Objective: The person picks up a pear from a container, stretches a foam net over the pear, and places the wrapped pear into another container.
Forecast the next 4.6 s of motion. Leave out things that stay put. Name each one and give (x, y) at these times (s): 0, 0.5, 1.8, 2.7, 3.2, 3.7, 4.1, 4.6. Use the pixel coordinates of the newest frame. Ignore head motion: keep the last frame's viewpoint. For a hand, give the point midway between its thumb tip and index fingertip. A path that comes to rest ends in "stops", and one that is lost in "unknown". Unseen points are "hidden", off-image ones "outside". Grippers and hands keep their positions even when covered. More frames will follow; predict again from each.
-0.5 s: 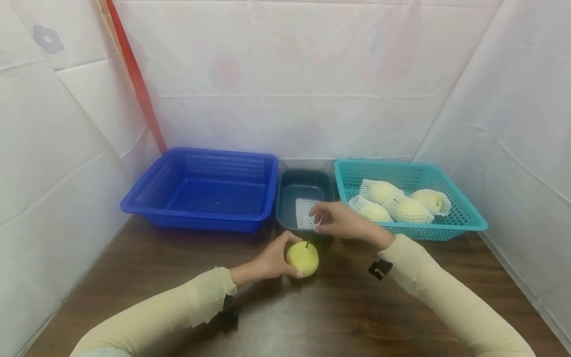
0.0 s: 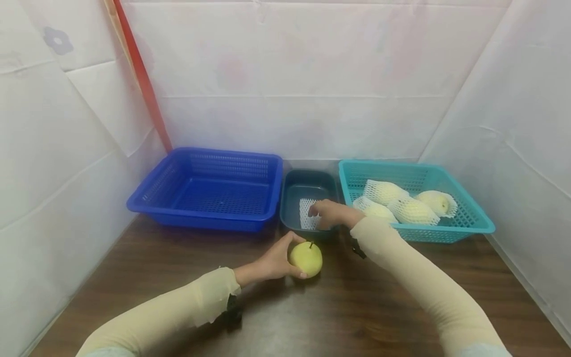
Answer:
white foam net sleeve: (309, 214) (308, 214) (318, 199) (313, 219) (316, 225) (310, 240) (313, 229) (308, 244)
left hand: (298, 260) (298, 260) (297, 255) (283, 217) (291, 210) (295, 219) (289, 222) (285, 237)
right hand: (306, 222) (304, 220) (319, 182) (322, 202) (320, 207) unknown

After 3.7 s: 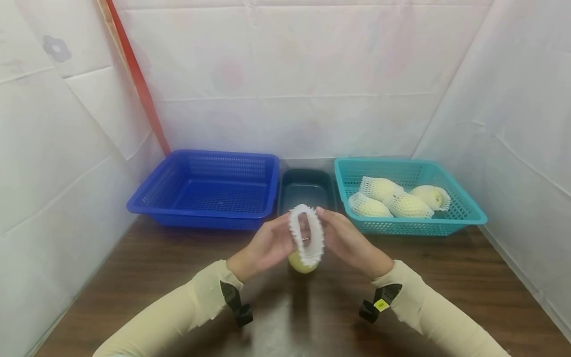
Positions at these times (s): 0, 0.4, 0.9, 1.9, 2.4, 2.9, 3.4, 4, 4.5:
yellow-green pear: (303, 259) (303, 259) (303, 259) (305, 255) (305, 250) (308, 239) (307, 235) (305, 239) (313, 230)
white foam net sleeve: (306, 234) (310, 224) (305, 240) (305, 252) (304, 248) (308, 238) (307, 235) (305, 238) (312, 230)
left hand: (292, 215) (287, 219) (284, 234) (283, 247) (282, 238) (294, 232) (296, 224) (297, 229) (301, 231)

